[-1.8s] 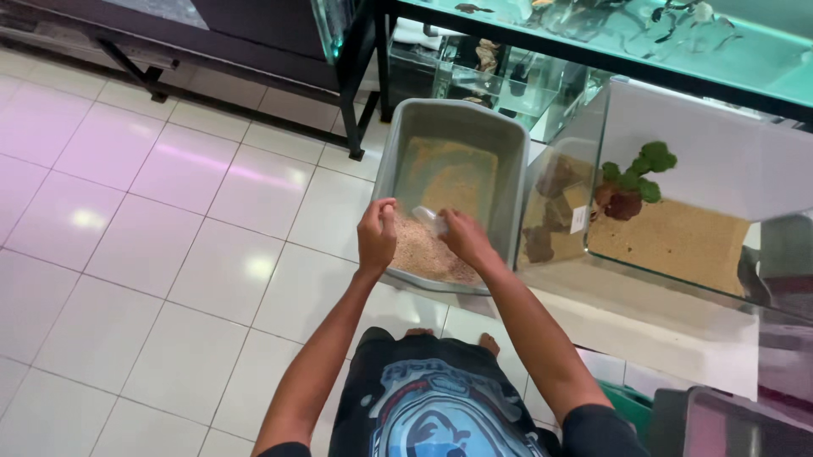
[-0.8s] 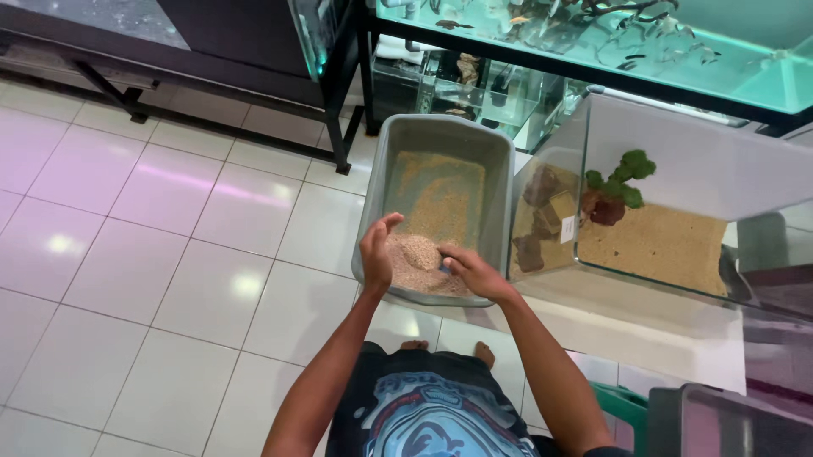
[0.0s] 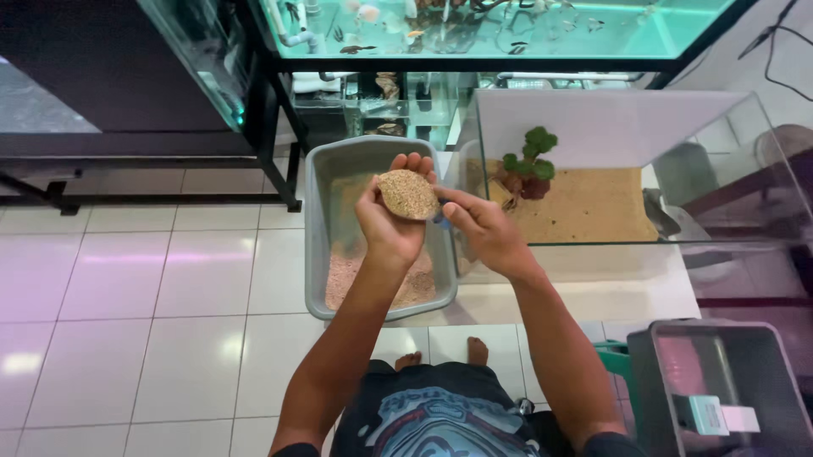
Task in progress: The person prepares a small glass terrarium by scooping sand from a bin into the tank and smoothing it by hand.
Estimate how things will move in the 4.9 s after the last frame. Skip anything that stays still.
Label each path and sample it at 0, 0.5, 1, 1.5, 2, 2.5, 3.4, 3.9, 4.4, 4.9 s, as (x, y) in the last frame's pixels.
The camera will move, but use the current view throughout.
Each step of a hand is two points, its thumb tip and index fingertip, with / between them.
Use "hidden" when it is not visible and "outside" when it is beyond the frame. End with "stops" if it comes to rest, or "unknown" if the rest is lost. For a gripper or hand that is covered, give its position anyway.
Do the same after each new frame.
clear plastic scoop with blue handle: (414, 198) (615, 157) (683, 155) (638, 147) (606, 159) (599, 160) (601, 157) (607, 170) (608, 180) (598, 196)
left hand: (377, 177)/(404, 157) (534, 127)/(564, 126) (613, 179)/(609, 184) (624, 145)/(633, 151) (617, 142)/(611, 149) (616, 137)/(611, 139) (610, 136)/(606, 137) stops
right hand: (447, 206)/(432, 189) (651, 170)/(633, 151) (715, 163)/(697, 148) (662, 145)/(649, 140) (628, 155)/(619, 154) (618, 155)/(610, 154) (619, 152)/(609, 151) (623, 162)/(612, 163) (619, 174)/(610, 175) (606, 190)/(594, 195)

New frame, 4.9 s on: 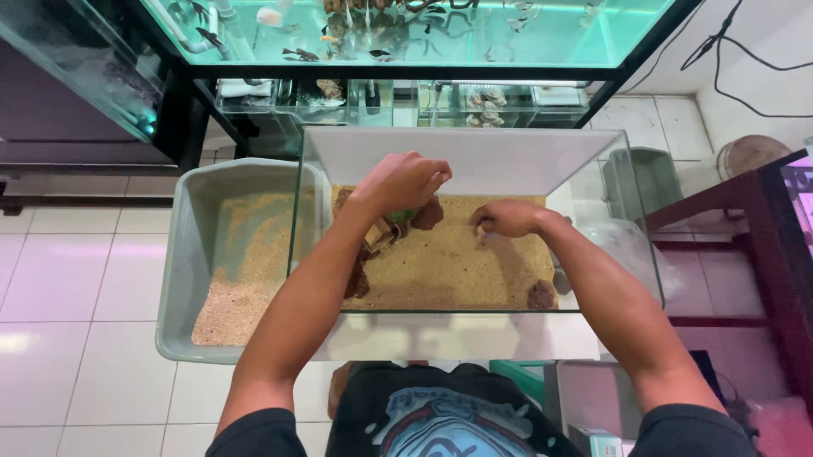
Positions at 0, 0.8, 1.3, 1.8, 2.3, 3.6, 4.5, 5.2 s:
clear plastic scoop with blue handle: (473, 234) (431, 260) (414, 264) (428, 256) (444, 244) (445, 220) (247, 281) (270, 321)
left hand: (440, 178)/(443, 179) (444, 168)/(448, 171) (445, 168)/(446, 174) (444, 168)/(441, 176) (444, 168)/(447, 171) (442, 178)/(445, 199) (144, 298)/(161, 278) (192, 318)/(199, 304)
right hand: (478, 229)/(472, 231) (442, 254)/(438, 251) (420, 259)/(416, 258) (441, 257)/(439, 252) (456, 245)/(456, 242) (459, 242)/(463, 202) (269, 294)/(252, 275) (276, 325)/(278, 316)

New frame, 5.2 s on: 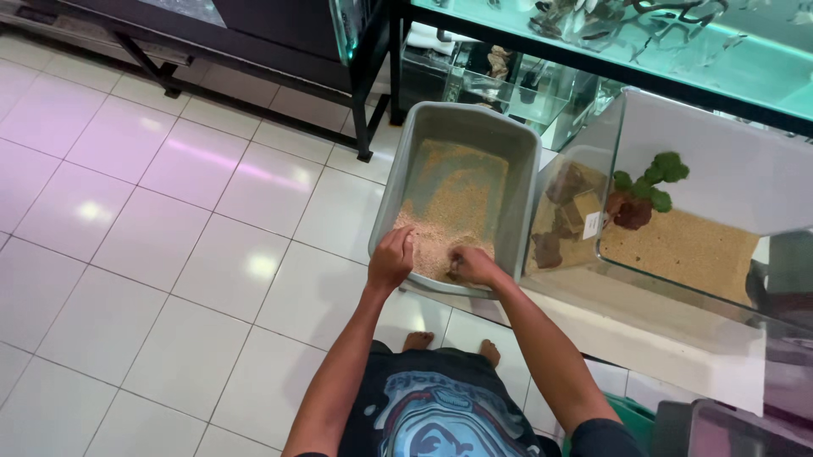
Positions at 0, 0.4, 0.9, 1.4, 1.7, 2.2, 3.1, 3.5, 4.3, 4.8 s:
clear plastic scoop with blue handle: (443, 264) (438, 253) (458, 219) (567, 168) (731, 190) outside outside outside (769, 272) (751, 266)
left hand: (409, 236)/(415, 225) (395, 221)/(408, 217) (410, 191)/(437, 182) (522, 129)/(557, 117) (662, 145)/(697, 144) (779, 198)/(762, 214) (766, 200)/(764, 219) (766, 210)/(758, 228) (750, 204)/(737, 215) (739, 206)/(726, 217)
right hand: (450, 269)/(449, 262) (454, 253)/(444, 249) (483, 221)/(473, 211) (611, 183)/(594, 164) (780, 215)/(758, 194) outside outside outside (796, 259)/(771, 260) (778, 260)/(754, 260)

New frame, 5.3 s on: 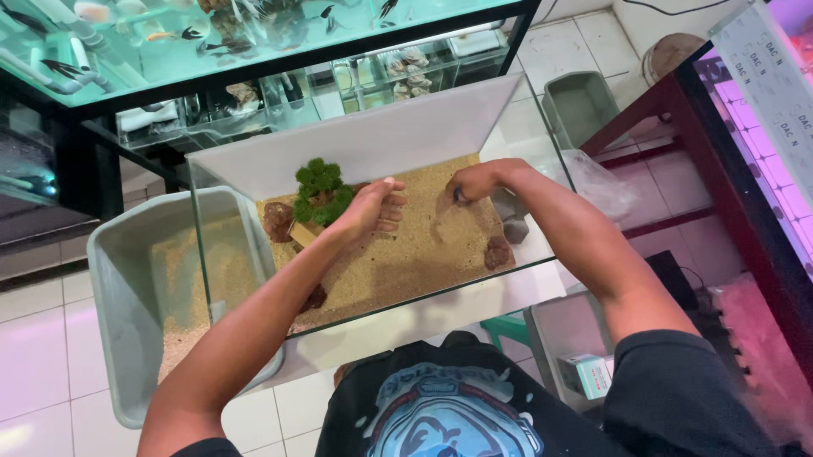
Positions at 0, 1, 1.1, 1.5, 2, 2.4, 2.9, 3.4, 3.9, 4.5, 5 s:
clear plastic scoop with blue handle: (452, 217) (468, 185) (471, 183) (479, 177) (466, 177) (460, 170) (446, 189) (514, 181) (524, 190) stops
left hand: (390, 180)/(402, 185) (391, 181)/(401, 187) (391, 181)/(401, 186) (390, 181)/(402, 186) (391, 180)/(401, 187) (388, 178)/(399, 184) (401, 173)/(408, 169) (446, 198)/(462, 191) (466, 230)/(483, 227) (493, 229)/(505, 229) (488, 219)/(484, 219)
right hand: (462, 205)/(451, 209) (478, 178)/(472, 178) (483, 177)/(476, 175) (486, 171)/(482, 169) (478, 174)/(472, 172) (469, 165)/(459, 158) (453, 177)/(450, 171) (514, 180)/(521, 165) (531, 182)/(537, 177) (542, 175)/(543, 172) (537, 176)/(540, 175)

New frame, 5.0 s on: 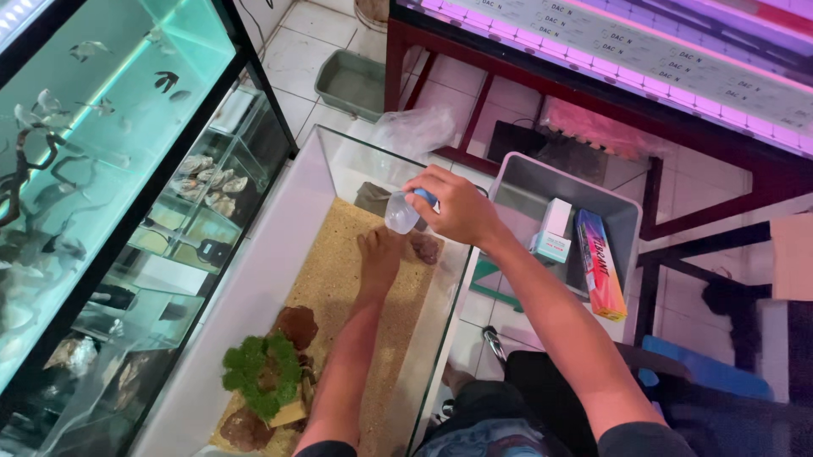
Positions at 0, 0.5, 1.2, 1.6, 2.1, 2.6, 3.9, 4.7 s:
left hand: (393, 240)/(390, 243) (400, 240)/(405, 238) (385, 245)/(388, 236) (361, 243)/(366, 220) (390, 244)/(395, 231) (401, 254)/(402, 239) (414, 278)/(414, 274) (424, 298)/(433, 276)

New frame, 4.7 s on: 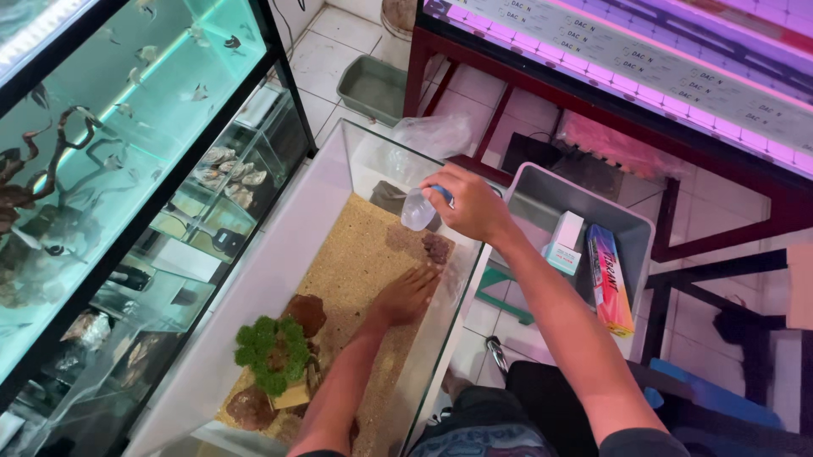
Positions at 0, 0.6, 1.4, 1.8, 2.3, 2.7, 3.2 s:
clear plastic scoop with blue handle: (423, 207) (422, 208) (421, 171) stops
left hand: (431, 297)/(441, 277) (406, 284)/(406, 252) (412, 267)/(410, 235) (384, 248)/(371, 218) (421, 262)/(423, 233) (417, 258)/(431, 237) (394, 245)/(389, 220)

